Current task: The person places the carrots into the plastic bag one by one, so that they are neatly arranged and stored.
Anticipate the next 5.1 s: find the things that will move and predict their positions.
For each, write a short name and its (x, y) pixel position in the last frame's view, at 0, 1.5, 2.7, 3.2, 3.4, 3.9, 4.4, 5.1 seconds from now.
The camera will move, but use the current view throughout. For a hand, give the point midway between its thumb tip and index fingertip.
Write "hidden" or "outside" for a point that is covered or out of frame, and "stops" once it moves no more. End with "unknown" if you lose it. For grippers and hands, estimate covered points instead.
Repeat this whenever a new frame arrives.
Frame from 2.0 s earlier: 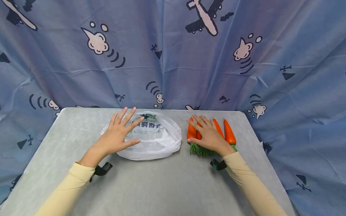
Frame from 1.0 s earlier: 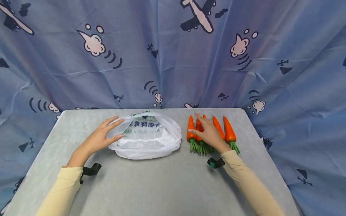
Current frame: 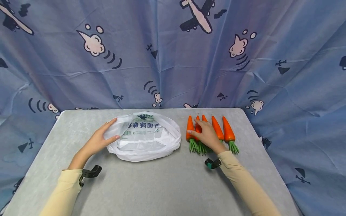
orange carrot with green top: (190, 130) (189, 130) (188, 127) (187, 125) (187, 124) (186, 124) (181, 124) (171, 127)
right hand: (197, 125) (192, 128) (192, 125) (192, 123) (192, 123) (190, 122) (185, 124) (176, 127)

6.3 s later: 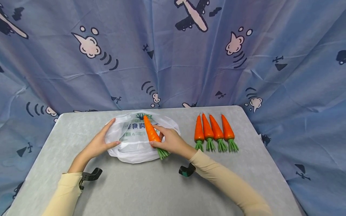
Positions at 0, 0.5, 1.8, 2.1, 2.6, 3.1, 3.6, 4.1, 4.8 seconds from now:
orange carrot with green top: (152, 133) (147, 136) (139, 134) (136, 133) (132, 133) (130, 133) stops
right hand: (157, 134) (153, 136) (143, 132) (141, 131) (136, 131) (135, 131) (135, 131) stops

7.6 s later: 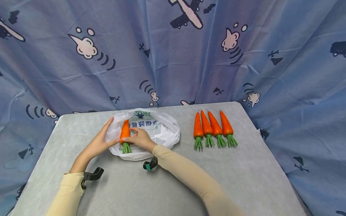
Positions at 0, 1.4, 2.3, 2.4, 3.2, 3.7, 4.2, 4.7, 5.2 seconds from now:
right hand: (133, 133) (151, 127) (190, 119) (194, 119) (206, 123) (205, 124) (204, 124) (204, 126) (201, 127)

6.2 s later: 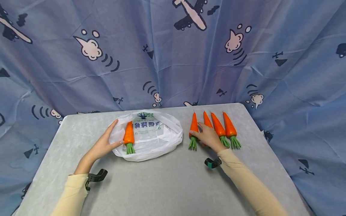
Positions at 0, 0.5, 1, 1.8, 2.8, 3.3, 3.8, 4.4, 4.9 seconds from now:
orange carrot with green top: (194, 127) (193, 127) (193, 127) (193, 125) (183, 124) (176, 126) (168, 129) (158, 133) (152, 135)
right hand: (200, 126) (199, 126) (199, 126) (199, 124) (188, 123) (181, 126) (173, 129) (163, 133) (157, 134)

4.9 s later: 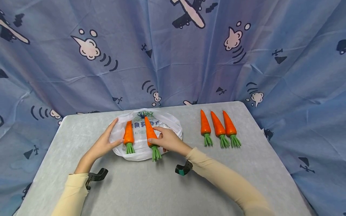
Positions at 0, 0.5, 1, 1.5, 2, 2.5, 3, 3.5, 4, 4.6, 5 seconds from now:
orange carrot with green top: (151, 134) (147, 133) (145, 132) (142, 131) (140, 131) (138, 131) stops
right hand: (156, 134) (153, 132) (151, 131) (147, 130) (146, 130) (144, 130) (144, 131) (143, 132) (143, 132) (147, 128) (154, 125)

